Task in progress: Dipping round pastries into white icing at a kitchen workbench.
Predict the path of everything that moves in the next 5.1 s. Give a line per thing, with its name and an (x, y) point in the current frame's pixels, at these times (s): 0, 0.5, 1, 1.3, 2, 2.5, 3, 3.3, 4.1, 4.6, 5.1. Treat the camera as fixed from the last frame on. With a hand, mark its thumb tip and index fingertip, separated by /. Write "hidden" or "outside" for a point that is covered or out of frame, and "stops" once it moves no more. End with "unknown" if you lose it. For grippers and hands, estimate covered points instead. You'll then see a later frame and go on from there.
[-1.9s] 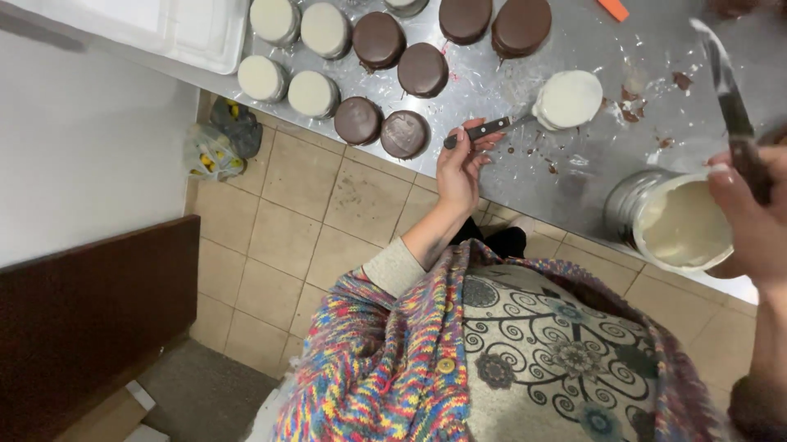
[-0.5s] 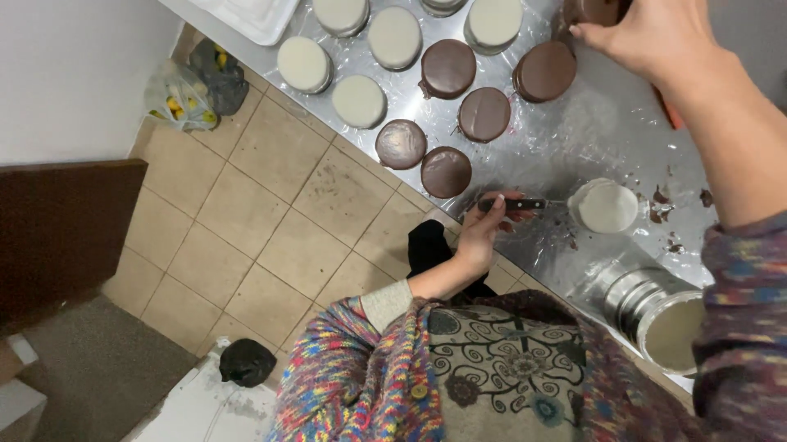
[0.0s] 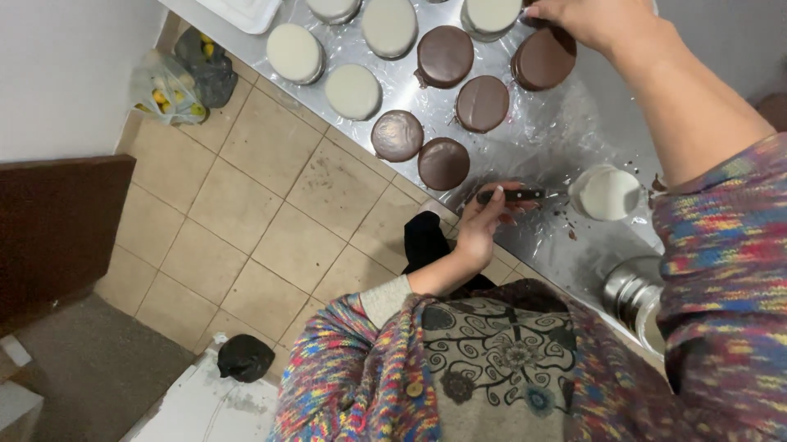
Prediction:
black-handled fork: (531, 195) (530, 181) (523, 174) (523, 176) (512, 165) (504, 146) (502, 149) (504, 147) (481, 177) (497, 176) (543, 190)
dark-handled knife: hidden hidden hidden hidden hidden (581, 192) (564, 186) (564, 185) (616, 203) outside outside
white-iced round pastry: (609, 194) (604, 161) (597, 150) (601, 155) (582, 133) (561, 106) (553, 103) (554, 102) (589, 123) stops
orange-handled spoon: (653, 111) (653, 111) (639, 75) (626, 39) (541, 62) stops
left hand: (496, 190)/(517, 187) (496, 185)/(513, 175) (486, 179)/(504, 168) (488, 180)/(507, 170) (479, 174)/(499, 161) (475, 161)/(491, 143) (477, 166)/(489, 147) (478, 166)/(491, 146) (450, 196)/(462, 176) (442, 198)/(461, 174) (496, 213)/(507, 187)

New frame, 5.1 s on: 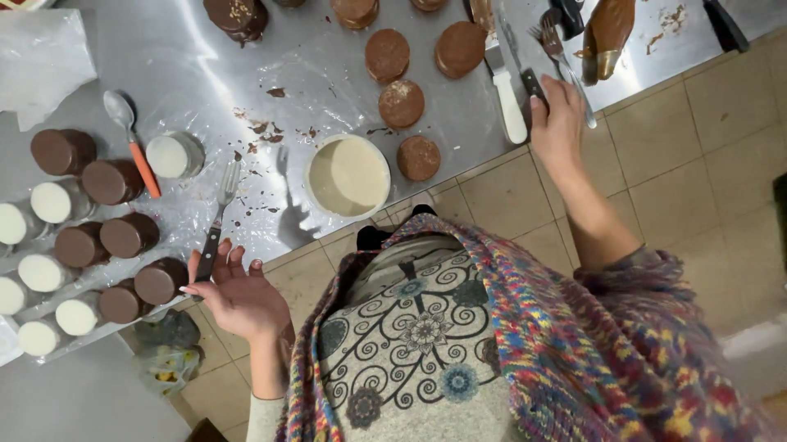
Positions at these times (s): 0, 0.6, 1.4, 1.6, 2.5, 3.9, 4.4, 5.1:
black-handled fork: (216, 223) (212, 257) (246, 265) (243, 268) (241, 265) (256, 211) (242, 216) (237, 217)
small dark chocolate disc: hidden hidden (172, 171) (162, 166) (147, 149) stops
left hand: (185, 293)/(196, 254) (188, 325)/(196, 287) (234, 311)/(244, 277) (234, 312)/(244, 278) (229, 310)/(243, 274) (229, 258)/(239, 231) (228, 266)/(230, 241) (222, 271)/(224, 244)
right hand: (543, 100)/(548, 77) (564, 37)/(556, 20) (244, 138)/(226, 124) (233, 135)/(217, 121) (243, 116)/(226, 110) (576, 105)/(579, 97) (481, 63)/(487, 35) (479, 61)/(483, 11)

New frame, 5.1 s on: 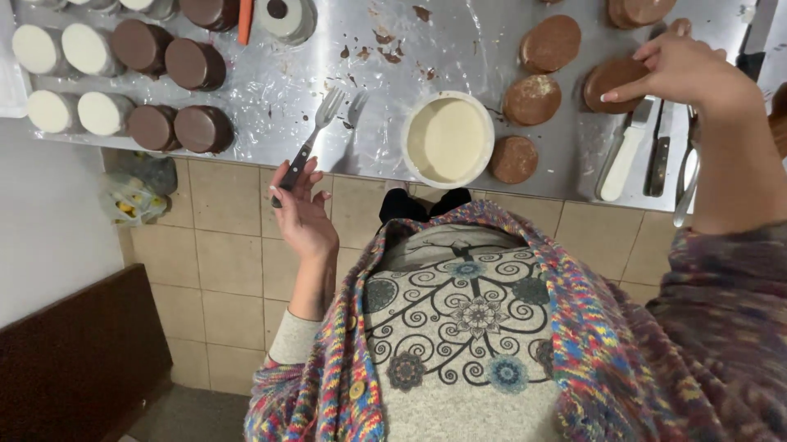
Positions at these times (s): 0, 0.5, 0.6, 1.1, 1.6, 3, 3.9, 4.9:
black-handled fork: (309, 145) (297, 136) (297, 134) (304, 139) stops
brown round sandwich pastry: (614, 86) (606, 100) (607, 104) (386, 167) (374, 162) (372, 154) (363, 160) (371, 148)
left hand: (273, 191)/(284, 164) (261, 180)/(274, 153) (259, 177)/(273, 150) (264, 175)/(283, 149) (266, 181)/(288, 154) stops
right hand: (611, 104)/(644, 55) (629, 115)/(667, 86) (634, 116)/(670, 89) (508, 170)/(519, 131) (489, 165)/(498, 137) (479, 159)/(489, 128) (470, 166)/(481, 136) (486, 147)/(497, 124)

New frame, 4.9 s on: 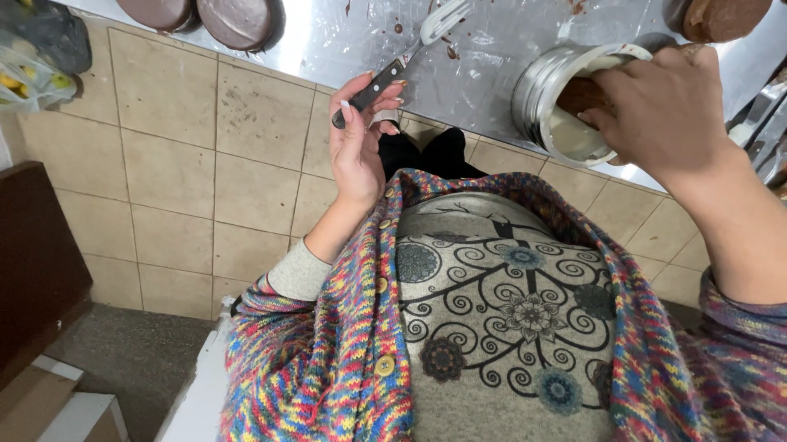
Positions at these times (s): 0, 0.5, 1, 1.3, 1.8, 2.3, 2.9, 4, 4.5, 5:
brown round sandwich pastry: (583, 98) (581, 102) (576, 100) (574, 100) (574, 96) (580, 94) (582, 96) (611, 87) (637, 89) (639, 89)
right hand: (594, 116)/(619, 92) (589, 124)/(617, 94) (580, 126)/(611, 98) (576, 125)/(608, 93) (576, 115)/(609, 96) (589, 118)/(614, 90) (603, 130)/(620, 99) (634, 119)/(655, 86) (656, 114)/(688, 85) (658, 109)/(693, 75)

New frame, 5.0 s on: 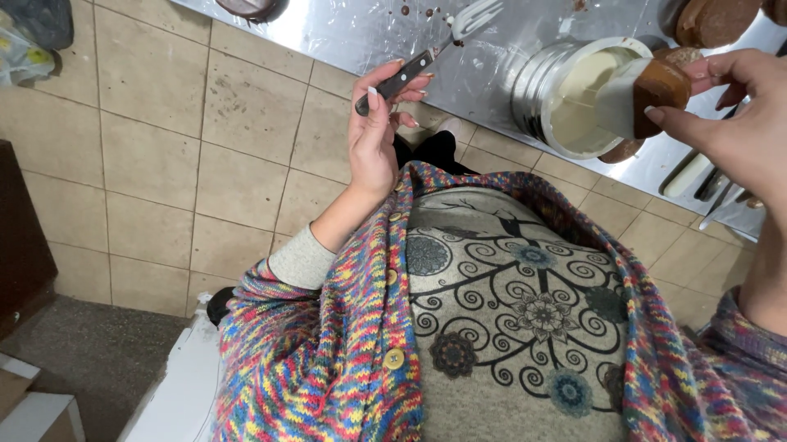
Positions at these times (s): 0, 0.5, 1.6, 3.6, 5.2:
black-handled fork: (427, 58) (428, 56) (431, 58) hidden outside
brown round sandwich pastry: (646, 97) (650, 98) (648, 97) (619, 99) (647, 103)
left hand: (372, 92)/(395, 64) (375, 92)/(397, 65) (376, 91)/(399, 65) outside (452, 132)/(431, 130)
right hand: (663, 117)/(698, 87) (662, 121)/(699, 92) (660, 123)/(699, 96) (621, 131)/(658, 95) (656, 131)/(697, 102)

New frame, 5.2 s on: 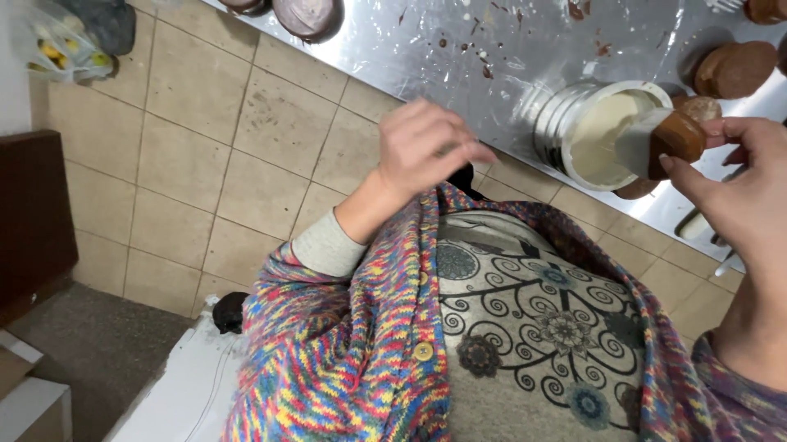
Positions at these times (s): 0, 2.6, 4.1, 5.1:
brown round sandwich pastry: (664, 142) hidden (685, 155) (677, 150)
left hand: (481, 146)/(462, 142) (491, 175)/(471, 167) (478, 178)/(476, 168) (484, 182)/(482, 174)

